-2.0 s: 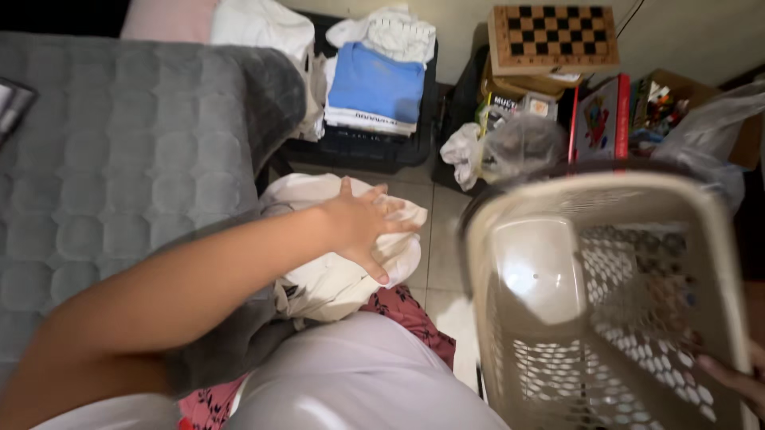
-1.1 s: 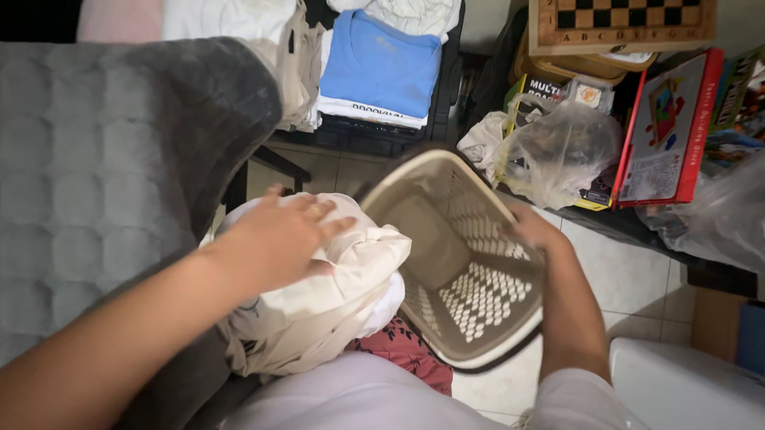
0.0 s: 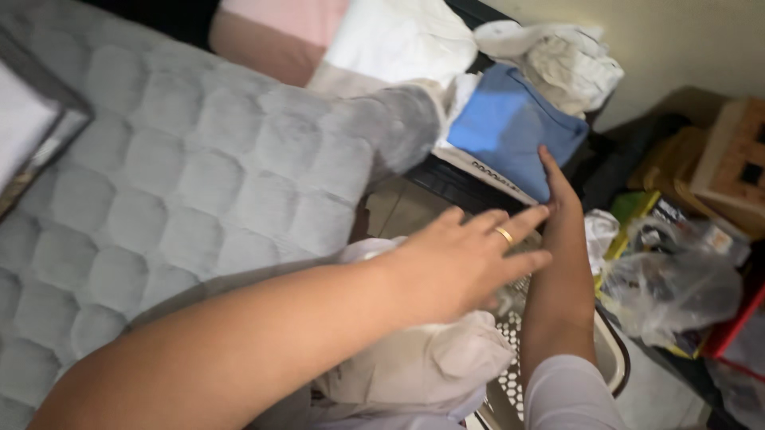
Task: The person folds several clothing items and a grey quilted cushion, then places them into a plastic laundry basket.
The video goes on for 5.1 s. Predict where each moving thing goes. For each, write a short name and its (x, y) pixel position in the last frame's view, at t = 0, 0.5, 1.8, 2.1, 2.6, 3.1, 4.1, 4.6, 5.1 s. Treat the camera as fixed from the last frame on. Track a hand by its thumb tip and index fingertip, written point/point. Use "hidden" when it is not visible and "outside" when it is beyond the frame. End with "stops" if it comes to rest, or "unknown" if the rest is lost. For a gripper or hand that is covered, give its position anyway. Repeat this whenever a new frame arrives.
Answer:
folded stack with blue shirt on top: (512, 131) (517, 122) (526, 270) (503, 246) (487, 266) stops
folded white shirts with colourful prints: (394, 48) (394, 48) (394, 48) (394, 48) (394, 48) (394, 48) (414, 9) (641, 154) (633, 360)
left hand: (488, 304)/(545, 255) (447, 320)/(479, 264) (444, 287)/(454, 223) (438, 288)/(448, 228) (456, 304)/(473, 244) (451, 322)/(450, 275) (447, 288)/(454, 238) (482, 267)/(477, 232) (502, 246)/(506, 216)
right hand: (543, 145)/(529, 154) (541, 139)/(524, 144) (528, 297)/(523, 287) (501, 259)/(512, 261) (519, 256)/(539, 261) (420, 16)/outside (441, 20)/outside (641, 208)/(710, 181) (698, 405)/(745, 403)

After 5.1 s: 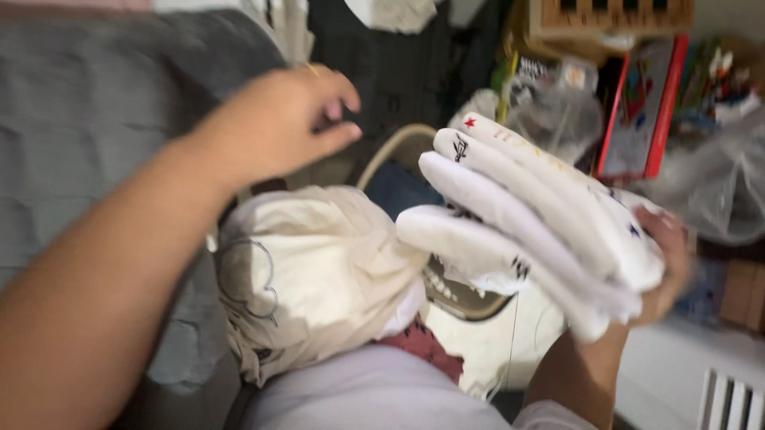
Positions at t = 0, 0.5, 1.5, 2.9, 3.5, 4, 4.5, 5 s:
folded white shirts with colourful prints: (532, 221) (456, 211) (450, 208) stops
folded white shirts with black neck tape: (305, 27) (305, 27) (305, 27) outside (215, 0) (240, 7) (537, 122) (487, 253)
left hand: (353, 134)/(347, 106) (341, 131)/(335, 101) (361, 196)/(348, 170) (364, 191)/(352, 160) (362, 193)/(353, 163) (355, 182)/(350, 142) (385, 179)/(410, 115) (373, 160)/(383, 98)
right hand: (587, 234)/(616, 216) (479, 217)/(502, 209) (377, 104)/(388, 95) (244, 36)/(253, 48) (250, 32)/(254, 47) (301, 40)/(297, 56) (562, 173)/(548, 136) (503, 274)/(490, 267)

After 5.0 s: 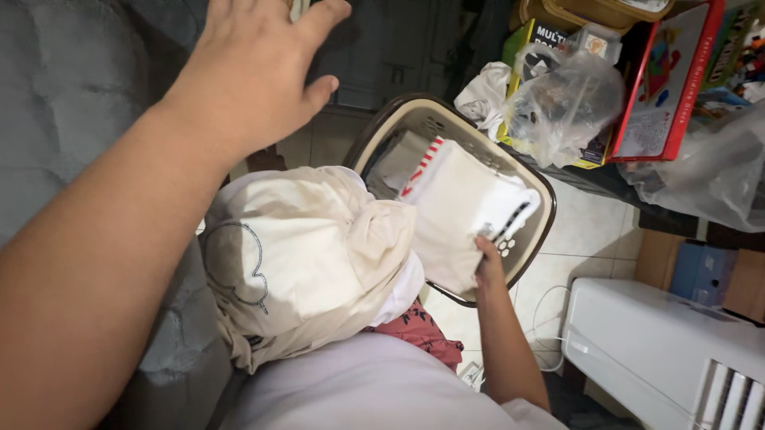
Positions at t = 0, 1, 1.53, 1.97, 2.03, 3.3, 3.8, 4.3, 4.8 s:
folded white shirts with black neck tape: (466, 215) (449, 187) (449, 187) hidden hidden hidden hidden hidden hidden
folded white shirts with small red label: hidden hidden (282, 33) (329, 43) (357, 47) (360, 202) stops
bundle of cream and white clothes: (308, 260) (308, 260) (308, 260) (308, 260) (308, 260) (328, 244) (423, 252) (537, 236) (385, 244)
left hand: (332, 84)/(338, 10) (330, 73)/outside (316, 47)/outside (306, 50)/outside (302, 51)/outside unknown
right hand: (483, 237)/(470, 232) (391, 123)/(403, 106) (311, 63)/(311, 58) (315, 60)/(310, 55) (329, 67)/(323, 61) (380, 227)/(371, 215) (470, 271)/(465, 235) (554, 270)/(582, 235) (394, 183)/(416, 163)

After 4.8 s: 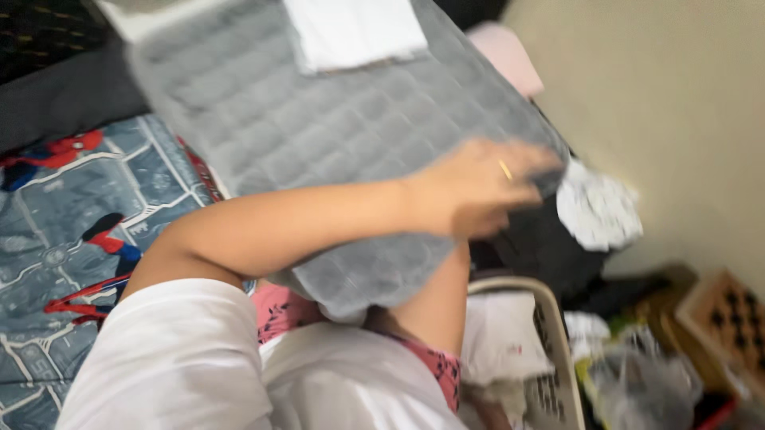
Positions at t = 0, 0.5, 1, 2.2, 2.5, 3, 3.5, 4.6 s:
folded stack of white and grey shirts: (355, 30) (359, 51) (341, 150) (319, 166) (302, 166) (250, 137) stops
white EXTREME print T-shirt: hidden outside outside outside outside outside outside (338, 34)
left hand: (493, 216)/(525, 194) (360, 105)/(356, 100) (337, 224)/(339, 207) (296, 115)/(290, 88) (286, 115)/(278, 87) outside outside (360, 90)/(375, 44)
right hand: (544, 372)/(575, 379) (529, 256)/(542, 250) (423, 196)/(430, 171) (369, 137)/(384, 119) (333, 169)/(367, 102) (299, 233)/(282, 211) (321, 227)/(318, 223) (384, 54)/(375, 34)

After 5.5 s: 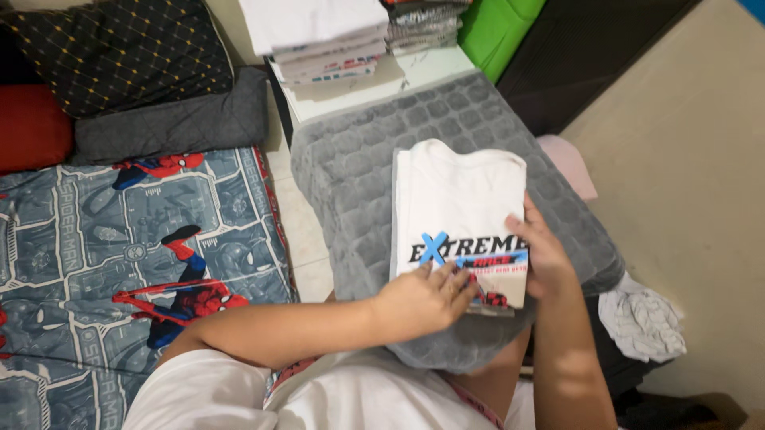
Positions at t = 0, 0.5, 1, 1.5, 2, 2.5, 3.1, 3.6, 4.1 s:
folded stack of white and grey shirts: (397, 233) (397, 233) (397, 233) (397, 233) (397, 233) (416, 220) (529, 276) outside outside
white EXTREME print T-shirt: (464, 227) (470, 220) (475, 216) (489, 201) (473, 223) (473, 222) (519, 267) outside outside
left hand: (454, 302)/(471, 279) (441, 304)/(464, 285) (412, 221)/(486, 262) (450, 174)/(484, 182) (426, 245)/(411, 184) (424, 259)/(399, 206) (494, 323)/(498, 325) (518, 345)/(547, 320) (611, 249)/(620, 234)
right hand: (508, 222)/(509, 195) (498, 298)/(517, 249) (519, 280)/(529, 265) (526, 304)/(524, 287) (496, 317)/(510, 295) (505, 309)/(531, 278) (568, 316)/(540, 291) outside outside

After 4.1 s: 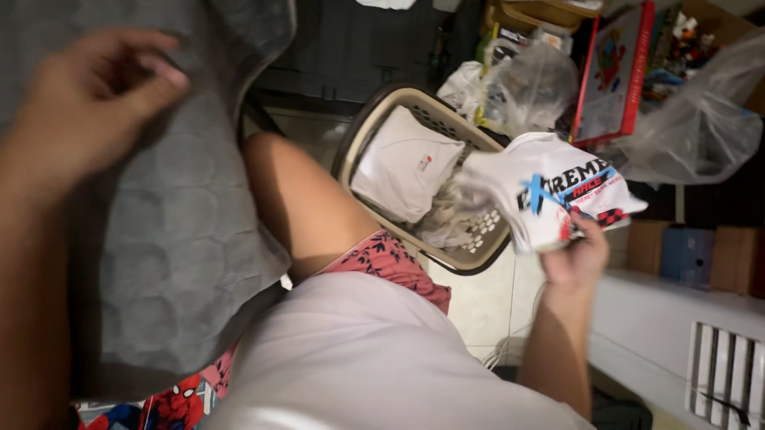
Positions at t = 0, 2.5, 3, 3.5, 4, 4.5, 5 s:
folded stack of white and grey shirts: (544, 197) (507, 187) hidden hidden hidden hidden hidden
white EXTREME print T-shirt: (552, 189) (502, 192) hidden hidden hidden hidden hidden
right hand: (575, 217)/(578, 188) (455, 232)/(481, 183) (412, 147)/(426, 116) (149, 258)/(86, 205) (140, 252)/(83, 200) (142, 250)/(83, 199) (140, 250)/(90, 198)

